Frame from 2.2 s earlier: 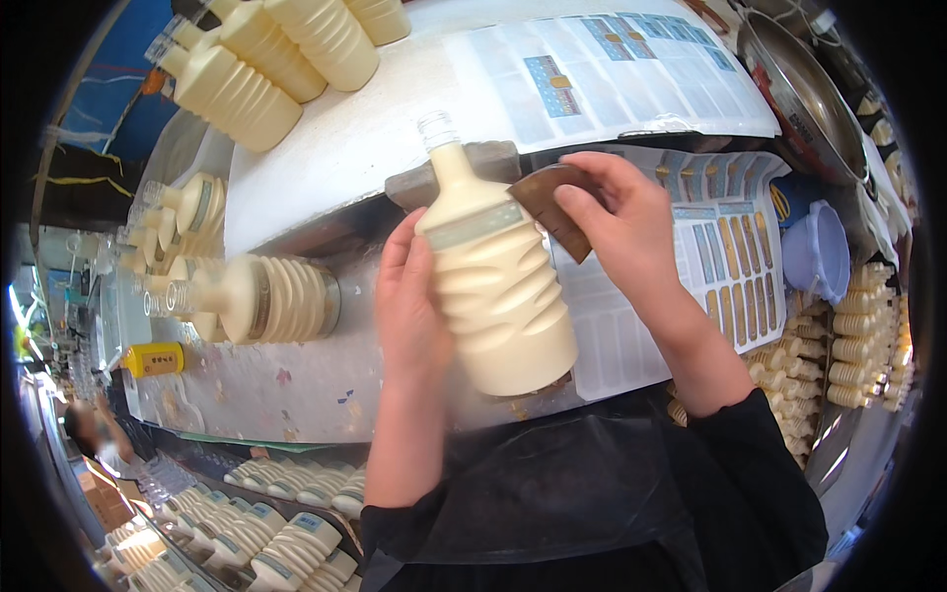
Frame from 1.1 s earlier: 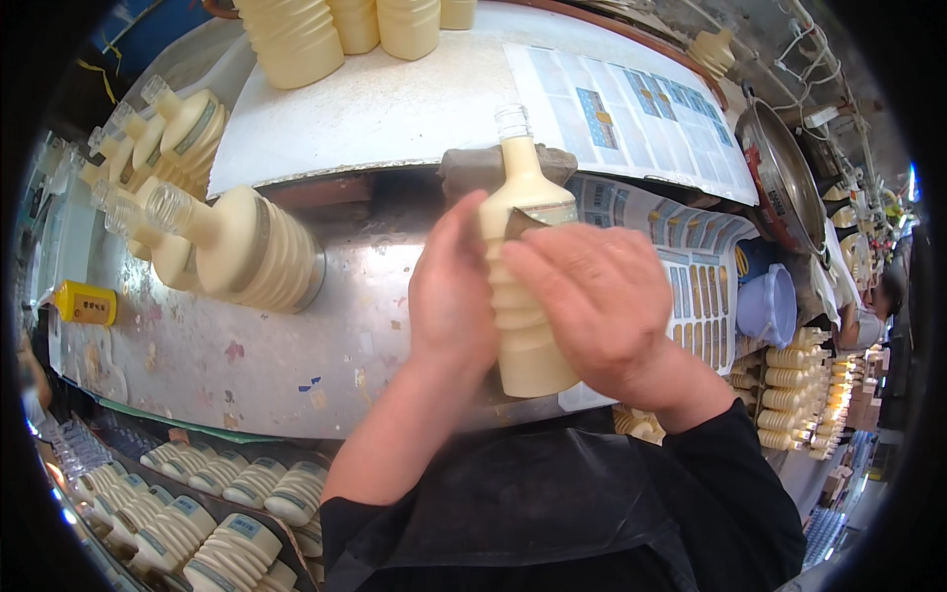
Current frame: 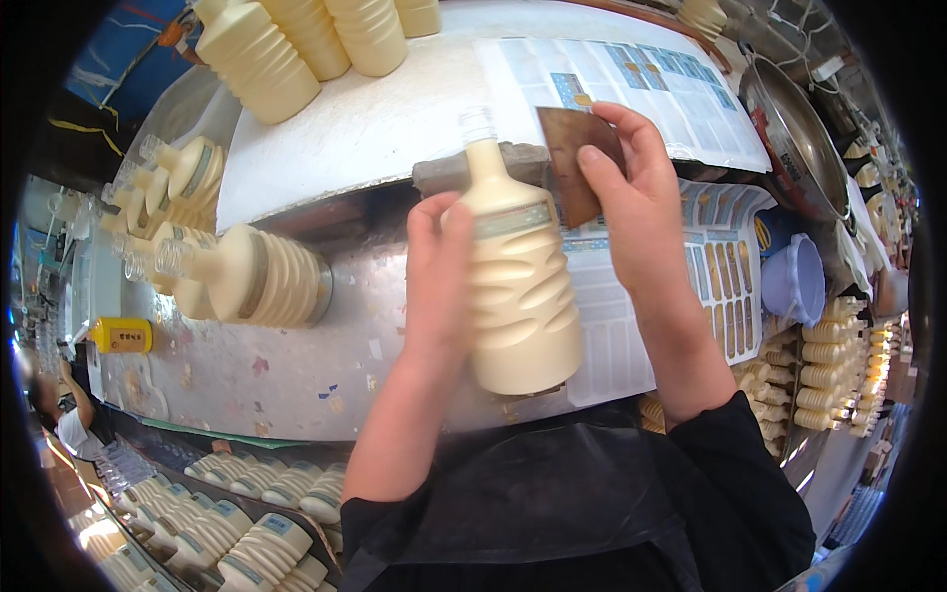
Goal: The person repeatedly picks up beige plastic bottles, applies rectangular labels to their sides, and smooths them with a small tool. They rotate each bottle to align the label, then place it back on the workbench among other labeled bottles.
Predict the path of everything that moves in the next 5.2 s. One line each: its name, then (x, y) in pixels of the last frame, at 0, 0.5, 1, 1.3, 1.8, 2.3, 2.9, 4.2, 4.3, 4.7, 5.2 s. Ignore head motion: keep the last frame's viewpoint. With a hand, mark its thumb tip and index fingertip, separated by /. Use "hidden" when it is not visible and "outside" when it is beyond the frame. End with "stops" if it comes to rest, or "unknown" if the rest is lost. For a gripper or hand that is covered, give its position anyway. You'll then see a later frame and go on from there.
beige ribbed bottle: (516, 278) (512, 279) (508, 282) (518, 283) (503, 278) (503, 275) (493, 276) (502, 266) stops
brown flat scraper: (574, 158) (540, 160) (503, 146) (528, 146) (563, 147) (527, 159) (696, 145) hidden hidden (591, 406) (580, 391)
left hand: (449, 201)/(470, 199) (443, 208)/(459, 200) (416, 218)/(454, 202) (407, 217)/(453, 198) (450, 242)/(420, 199) (507, 295)/(429, 231) (492, 322)/(425, 255) (484, 334)/(447, 283) (500, 319)/(450, 277) (505, 343)/(442, 285) (514, 352)/(445, 287)
right hand: (585, 149)/(592, 107) (553, 171)/(560, 120) (507, 172)/(517, 105) (428, 196)/(423, 151) (571, 159)/(575, 111) (542, 176)/(550, 120) (711, 103)/(711, 99) (559, 373)/(540, 352) (556, 375)/(546, 358) (561, 357)/(575, 311) (539, 341)/(562, 279)

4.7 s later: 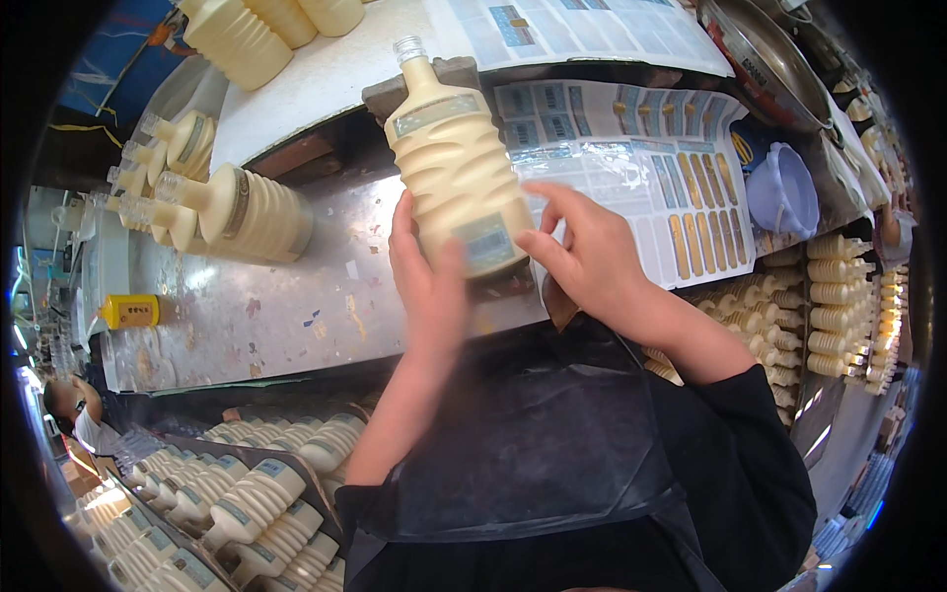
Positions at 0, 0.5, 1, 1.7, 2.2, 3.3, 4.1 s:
brown flat scraper: (559, 300) (552, 292) (549, 293) (548, 290) (545, 292) (519, 215) (447, 280)
left hand: (464, 240)/(404, 198) (475, 250)/(407, 199) (466, 245)/(408, 201) (476, 249)/(407, 201) (476, 247)/(409, 200) (452, 228)/(405, 202) (396, 227)/(413, 204)
right hand: (520, 248)/(529, 202) (499, 239)/(521, 184) (497, 237)/(516, 185) (494, 238)/(509, 189) (497, 234)/(510, 193) (531, 223)/(534, 183) (477, 319)/(465, 309)

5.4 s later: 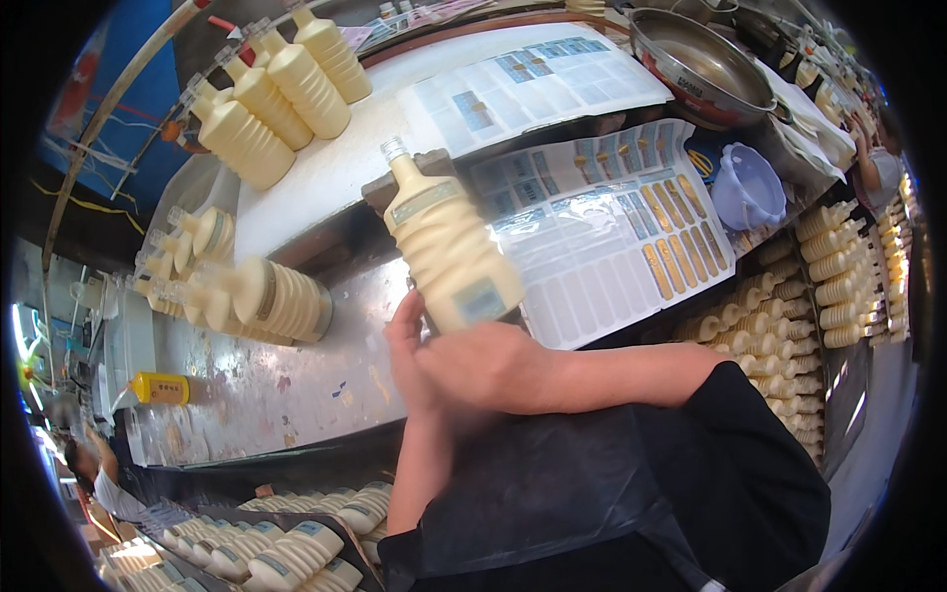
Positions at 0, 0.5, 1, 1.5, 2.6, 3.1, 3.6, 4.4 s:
beige ribbed bottle: (447, 246) (428, 250) (425, 247) (430, 248) (438, 241) (438, 241) (441, 252) (446, 248)
brown flat scraper: hidden hidden (585, 344) (661, 325) (635, 345) (642, 209) (595, 211) (506, 219)
gold strip label: (658, 269) (658, 269) (658, 269) (658, 269) (572, 273) (569, 172) (516, 180) (417, 200)
left hand: (392, 316)/(417, 287) (465, 329)/(408, 293) (462, 320)/(408, 290) (458, 324)/(429, 285) (562, 280)/(563, 265) (458, 240)/(460, 228) (438, 263)/(381, 241) (422, 238)/(371, 221)
right hand: (455, 369)/(443, 353) (504, 338)/(485, 323) (555, 293)/(549, 309) (671, 319)/(667, 298) (595, 292)/(568, 258) (592, 166)/(588, 172) (733, 88)/(740, 91) (434, 180)/(444, 191)

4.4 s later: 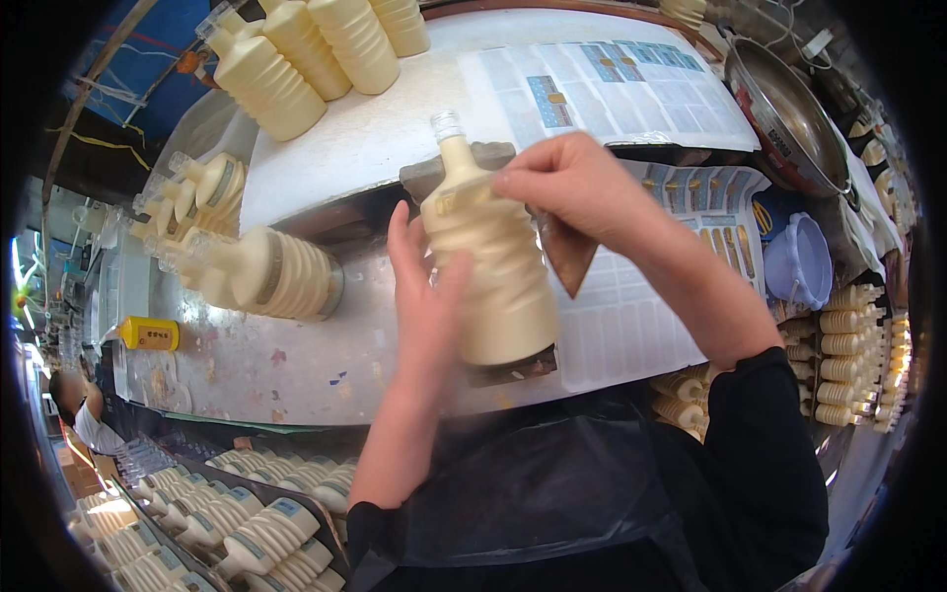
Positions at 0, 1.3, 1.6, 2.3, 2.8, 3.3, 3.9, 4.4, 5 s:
brown flat scraper: (568, 250) (546, 275) (556, 269) (548, 275) (550, 275) (553, 273) (551, 274) (568, 275) (552, 269)
left hand: (464, 248)/(404, 206) (441, 212)/(433, 189) (441, 211)/(426, 193) (452, 211)/(435, 197) (454, 212)/(437, 197) (453, 212)/(436, 198) (453, 213)/(435, 197) (444, 239)/(408, 209) (425, 214)/(420, 199)
right hand: (495, 183)/(501, 196) (494, 198)/(502, 186) (500, 186)/(501, 181) (497, 195)/(501, 188) (499, 196)/(500, 191) (503, 189)/(499, 187) (499, 194)/(499, 190) (519, 198)/(509, 188) (501, 186)/(499, 184)

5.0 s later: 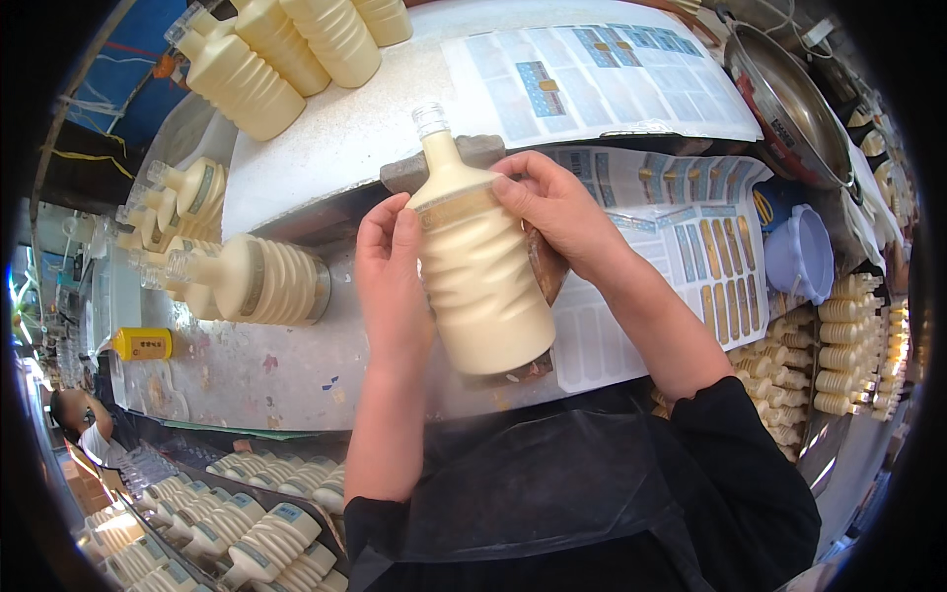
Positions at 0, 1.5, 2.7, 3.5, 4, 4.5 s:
brown flat scraper: (547, 266) (555, 261) (573, 251) (585, 197) (421, 242) (474, 189)
gold strip label: (457, 206) (465, 212) (488, 206) (483, 203) (489, 204) (466, 208)
left hand: (411, 213)/(406, 196) (416, 213)/(415, 200) (449, 218)/(433, 194) (421, 222)/(435, 201) (411, 228)/(439, 202) (414, 211)/(435, 205)
right hand: (492, 180)/(490, 177) (501, 181)/(497, 177) (521, 179)/(517, 175) (574, 139)/(557, 142) (461, 283)/(419, 260) (480, 194)/(471, 158)

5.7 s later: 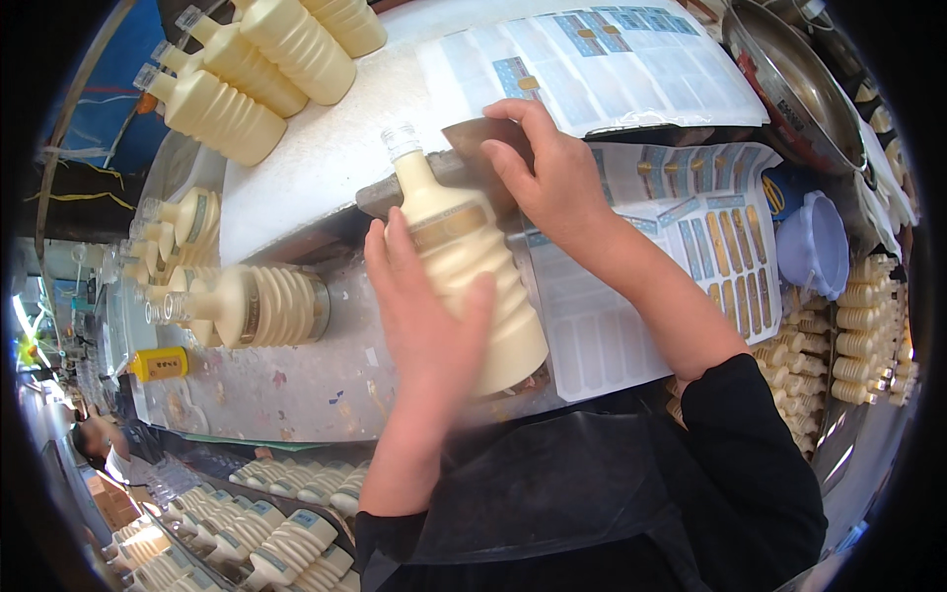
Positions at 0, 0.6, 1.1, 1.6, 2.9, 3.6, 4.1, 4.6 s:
beige ribbed bottle: (465, 281) (464, 281) (458, 281) (462, 279) (471, 262) (472, 278) (471, 286) (474, 287)
brown flat scraper: (488, 152) (538, 257) (529, 246) (496, 210) hidden (401, 173) (419, 158) (382, 174)
gold strip label: (447, 226) (447, 225) (438, 228) (436, 230) (462, 211) (435, 230) (430, 231) hidden
left hand: (479, 276)/(394, 211) (393, 222)/(406, 207) (374, 238)/(401, 216) (463, 304)/(410, 238) (480, 295)/(454, 267) (400, 225)/(427, 226) (379, 225)/(426, 201) (371, 228)/(426, 201)
right hand: (489, 146)/(493, 116) (468, 193)/(465, 213) (489, 174)/(476, 200) (493, 210)/(497, 170) (406, 326)/(399, 315) (431, 172)/(421, 130) (428, 169)/(418, 117) (401, 186)/(386, 142)

